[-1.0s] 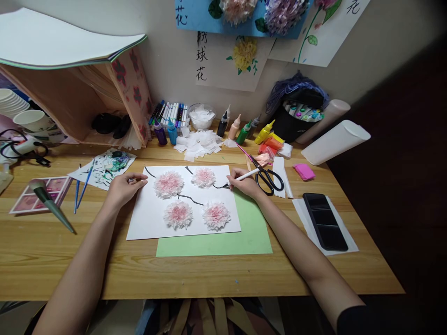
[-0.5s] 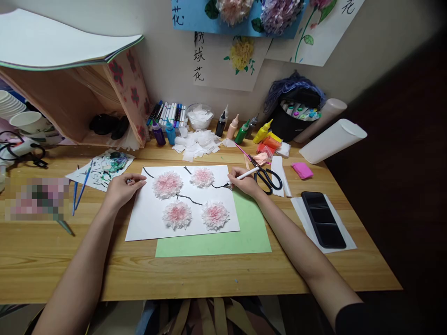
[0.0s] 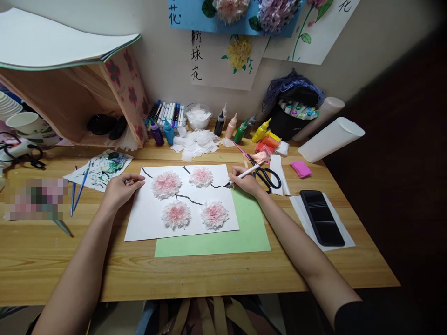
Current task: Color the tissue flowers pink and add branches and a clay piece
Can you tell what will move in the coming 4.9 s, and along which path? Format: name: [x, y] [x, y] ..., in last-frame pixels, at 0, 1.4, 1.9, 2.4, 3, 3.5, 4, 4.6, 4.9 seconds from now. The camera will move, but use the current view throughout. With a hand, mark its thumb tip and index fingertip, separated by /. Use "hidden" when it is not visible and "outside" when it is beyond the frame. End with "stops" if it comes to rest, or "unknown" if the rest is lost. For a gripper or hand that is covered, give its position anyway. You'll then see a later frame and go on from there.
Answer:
white brush marker with black tip: [243, 174] [248, 173] [247, 173] [247, 172] [241, 175] [231, 178] stops
right hand: [228, 176]/[235, 180] [232, 177]/[240, 179] [232, 175]/[241, 179] [232, 175]/[241, 179] [225, 177]/[229, 178] [216, 179]/[221, 182] stops

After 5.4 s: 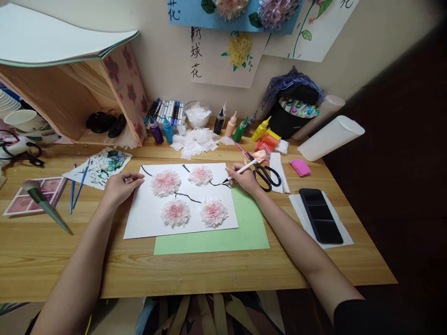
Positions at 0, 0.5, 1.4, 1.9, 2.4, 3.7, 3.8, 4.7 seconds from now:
right hand: [225, 170]/[232, 177] [222, 175]/[230, 181] [228, 173]/[237, 179] [231, 171]/[240, 178] [226, 171]/[234, 178] [232, 174]/[241, 179] stops

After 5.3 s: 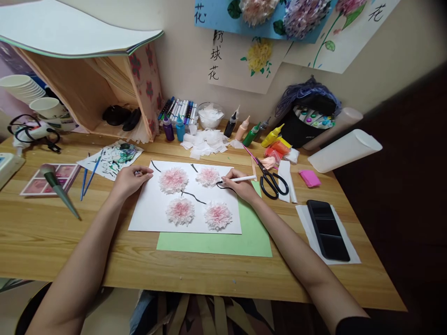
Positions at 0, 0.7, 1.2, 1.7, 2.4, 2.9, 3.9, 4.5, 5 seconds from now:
white brush marker with black tip: [239, 180] [240, 179] [240, 179] [241, 178] [242, 179] [243, 178] [243, 174] [248, 171] [268, 177]
left hand: [153, 175]/[151, 172] [153, 174]/[151, 172] [154, 175]/[151, 172] [153, 174]/[151, 172] [154, 174]/[152, 172] [154, 175]/[151, 172] [146, 173]/[142, 184] [156, 180]/[155, 186] [152, 174]/[150, 179]
right hand: [223, 178]/[228, 184] [223, 179]/[230, 185] [225, 178]/[231, 185] [226, 178]/[233, 185] [226, 179]/[233, 186] [227, 178]/[236, 185] [231, 169]/[235, 178] [240, 165]/[238, 176] [262, 164]/[263, 166]

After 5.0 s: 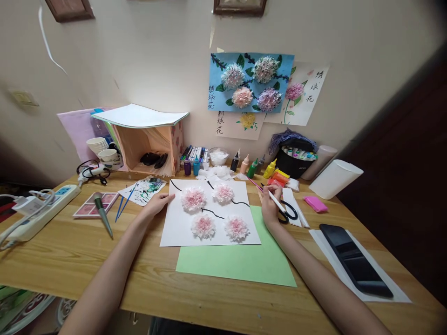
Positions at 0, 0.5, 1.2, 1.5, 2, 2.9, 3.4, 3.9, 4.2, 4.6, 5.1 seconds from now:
white brush marker with black tip: [275, 199] [263, 197] [246, 206] [243, 208] [254, 200] [239, 212] [244, 210] [248, 207] [252, 202] [241, 210] [239, 213]
left hand: [178, 196]/[174, 203] [179, 198]/[172, 206] [184, 204]/[176, 210] stops
right hand: [266, 188]/[268, 190] [257, 189]/[259, 187] [241, 207]/[240, 207] [237, 211]/[239, 211] [246, 195]/[254, 202] [233, 215]/[236, 215] [235, 210]/[242, 213] [239, 205]/[247, 209] [244, 200]/[248, 204] [233, 210]/[239, 212] [232, 213]/[238, 214]

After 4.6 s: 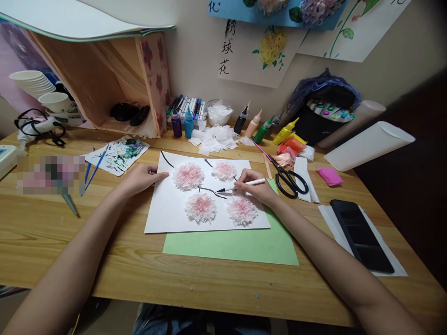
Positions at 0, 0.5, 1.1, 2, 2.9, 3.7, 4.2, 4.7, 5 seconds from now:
right hand: [234, 184]/[241, 186] [233, 188]/[239, 189] [234, 186]/[240, 188] [235, 184]/[243, 187] [239, 181]/[247, 185] [242, 178]/[251, 183] [241, 179]/[250, 183] [239, 184]/[246, 186] [237, 187]/[243, 187]

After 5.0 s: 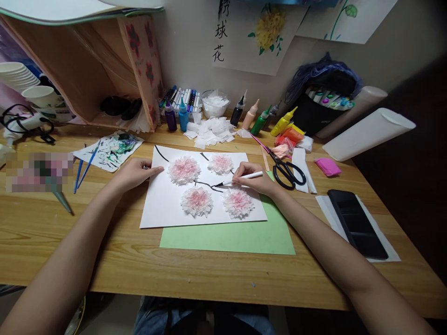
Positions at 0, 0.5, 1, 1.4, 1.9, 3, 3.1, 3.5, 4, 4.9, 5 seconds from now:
white brush marker with black tip: [242, 179] [238, 181] [239, 180] [243, 178] [243, 178] [241, 179] [241, 179] [239, 181] [239, 180] [243, 176] [250, 171]

